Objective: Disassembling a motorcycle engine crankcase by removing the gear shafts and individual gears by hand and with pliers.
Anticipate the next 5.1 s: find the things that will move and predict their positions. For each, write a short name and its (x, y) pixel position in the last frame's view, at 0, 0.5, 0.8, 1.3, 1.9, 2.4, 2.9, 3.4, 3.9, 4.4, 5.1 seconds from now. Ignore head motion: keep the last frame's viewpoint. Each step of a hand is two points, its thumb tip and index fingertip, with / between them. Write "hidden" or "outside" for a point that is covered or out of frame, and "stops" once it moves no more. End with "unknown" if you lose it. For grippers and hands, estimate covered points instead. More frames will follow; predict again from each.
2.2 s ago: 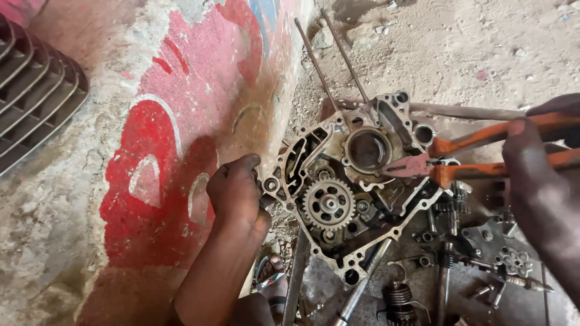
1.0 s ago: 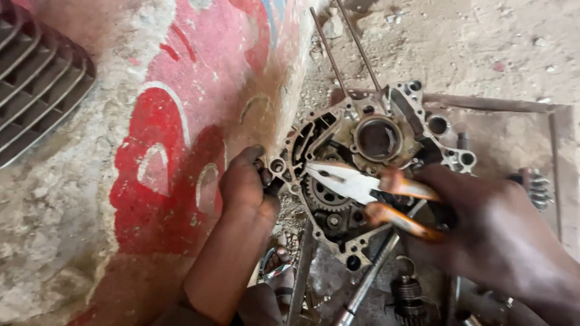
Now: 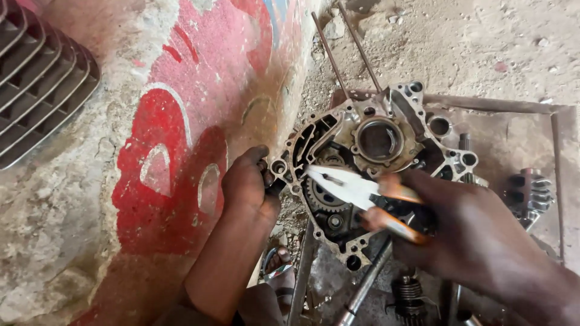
orange-handled pliers: (377, 197) (375, 194) (372, 193) (383, 193) (476, 108) (489, 127) (483, 134) (494, 134) stops
left hand: (264, 153)/(259, 154) (265, 152)/(261, 153) (266, 153)/(263, 153) (268, 153)/(267, 152) (265, 159)/(265, 159) (264, 163)/(263, 162) (264, 165)/(263, 162) (254, 155)/(252, 157) (399, 189)/(388, 196) (408, 199)/(409, 192) (393, 192)/(403, 191)
right hand: (402, 246)/(393, 210) (395, 243)/(394, 196) (397, 239)/(396, 200) (389, 239)/(382, 198) (461, 158)/(495, 130) (474, 158)/(511, 167) (467, 156)/(494, 182) (472, 136)/(495, 132) (460, 161)/(465, 157) (419, 218)/(418, 195) (415, 206)/(419, 188)

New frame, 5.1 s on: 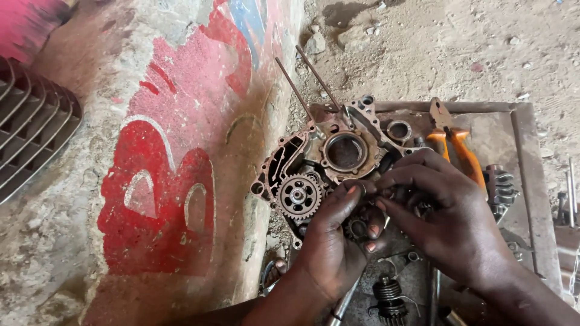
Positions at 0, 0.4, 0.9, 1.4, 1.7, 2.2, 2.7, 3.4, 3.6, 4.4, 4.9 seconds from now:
splined transmission shaft with gears: (429, 191) (429, 191) (429, 191) (429, 191) (429, 191) (429, 191) (432, 186) (437, 178) (439, 178) (427, 173) (421, 173)
small dark gear: (357, 228) (360, 227) (362, 231) (366, 234) (366, 237) (365, 240) (365, 240) (362, 239) (363, 240) (369, 242) hidden
thin metal ring: (355, 188) (360, 192) (370, 197) (366, 204) (368, 198) (365, 203) (365, 202) (363, 201) (364, 202) (375, 203) (375, 199)
left hand: (359, 192)/(368, 190) (361, 194)/(373, 184) (372, 204)/(378, 176) (375, 207)/(386, 185) (373, 199)/(388, 189) (372, 201)/(386, 194) (371, 205)/(384, 199) (368, 200)/(383, 196) (368, 202)/(384, 197) (380, 208)/(390, 194) (374, 202)/(391, 176)
right hand: (377, 203)/(378, 187) (370, 208)/(381, 189) (370, 207)/(366, 193) (427, 162)/(426, 148) (445, 174)/(436, 150) (411, 210)/(421, 138) (425, 197)/(426, 131) (423, 195)/(446, 153) (432, 200)/(451, 152) (442, 162)/(438, 148) (435, 161)/(432, 147)

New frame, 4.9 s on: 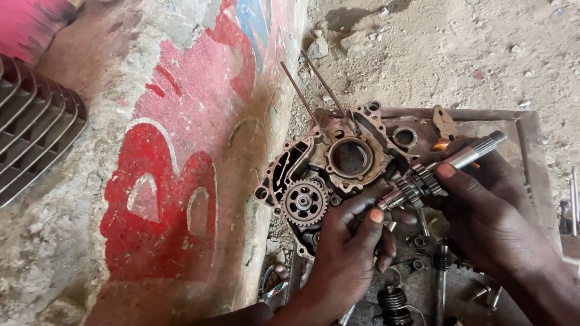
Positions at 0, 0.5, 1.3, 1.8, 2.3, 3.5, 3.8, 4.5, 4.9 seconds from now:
small dark gear: hidden hidden hidden hidden hidden (370, 220) (385, 220) (383, 212) (392, 211)
left hand: (381, 210)/(397, 183) (383, 209)/(387, 197) (392, 215)/(381, 208) (389, 213)/(382, 205) (393, 214)/(389, 204) (388, 229)/(379, 191) (376, 210)/(388, 200) (377, 210)/(383, 199) (384, 215)/(392, 194)
right hand: (441, 169)/(438, 154) (443, 175)/(444, 154) (444, 177)/(443, 156) (445, 176)/(442, 155) (441, 179)/(437, 164) (453, 170)/(448, 156) (455, 169)/(441, 149) (454, 163)/(433, 139) (453, 165)/(435, 139)

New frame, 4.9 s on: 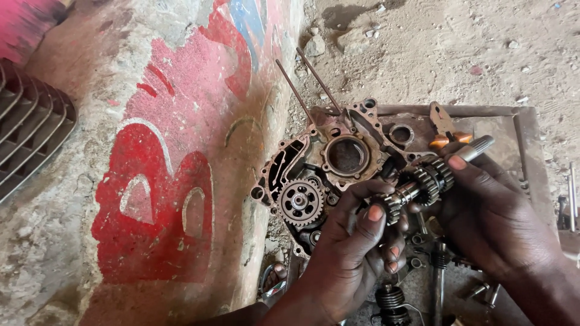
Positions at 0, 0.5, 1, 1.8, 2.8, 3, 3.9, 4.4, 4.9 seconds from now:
splined transmission shaft with gears: (431, 177) (428, 181) (422, 182) (422, 186) (434, 172) (435, 174) (422, 184) stops
small dark gear: (388, 208) (388, 202) (390, 199) (392, 204) (406, 184) (406, 186) (393, 197) stops
flat silver washer: hidden (358, 214) (357, 214) (362, 218) (358, 211) (361, 209) (369, 203) hidden hidden
left hand: (380, 212)/(388, 191) (378, 204)/(374, 202) (380, 206)/(374, 196) (385, 211)/(379, 204) (366, 211)/(375, 205) (370, 209)/(367, 212) (372, 205)/(379, 206) (375, 204)/(369, 210) (379, 202)/(375, 204)
right hand: (450, 161)/(431, 134) (449, 165)/(443, 143) (442, 172)/(446, 149) (439, 174)/(440, 148) (458, 156)/(494, 113) (457, 155)/(437, 141) (444, 166)/(434, 144) (449, 167)/(438, 144) (448, 165)/(440, 143)

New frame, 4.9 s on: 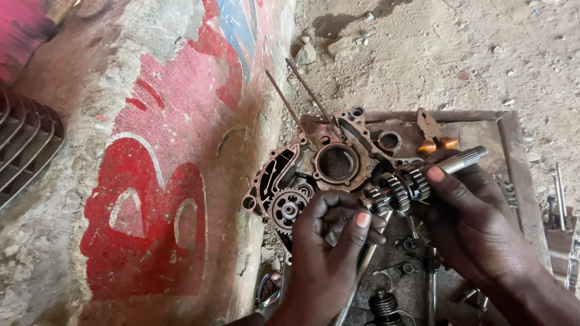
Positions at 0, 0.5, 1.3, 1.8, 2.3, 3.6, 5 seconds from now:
splined transmission shaft with gears: (408, 188) (406, 187) (403, 189) (399, 191) (394, 191) (406, 190) (406, 190)
small dark gear: (379, 200) (375, 199) (374, 201) (368, 204) (363, 204) (378, 202) (378, 201)
left hand: (364, 210)/(361, 212) (367, 216)/(357, 198) (364, 216)/(369, 200) (355, 215)/(366, 200) (354, 216)/(359, 201) (369, 218)/(363, 199) (367, 218)/(370, 198)
right hand: (431, 171)/(423, 150) (431, 172)/(425, 152) (429, 172)/(426, 146) (422, 181)/(422, 151) (420, 179)/(417, 159) (432, 171)/(423, 150) (432, 171)/(426, 152)

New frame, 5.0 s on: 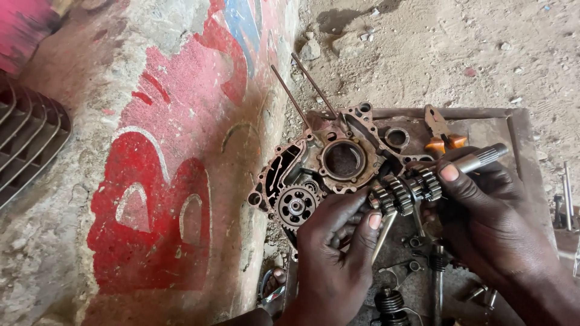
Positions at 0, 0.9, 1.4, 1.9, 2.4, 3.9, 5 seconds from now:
splined transmission shaft with gears: (414, 188) (413, 189) (416, 193) (413, 197) (422, 196) (388, 197) (385, 195)
left hand: (376, 216)/(378, 196) (374, 216)/(374, 204) (373, 223)/(374, 203) (373, 223)/(377, 205) (379, 226)/(372, 213) (384, 232)/(373, 188) (377, 226)/(369, 172)
right hand: (441, 169)/(434, 150) (444, 162)/(427, 151) (446, 170)/(435, 149) (443, 174)/(431, 158) (454, 172)/(446, 160) (404, 211)/(390, 174) (407, 215)/(401, 174)

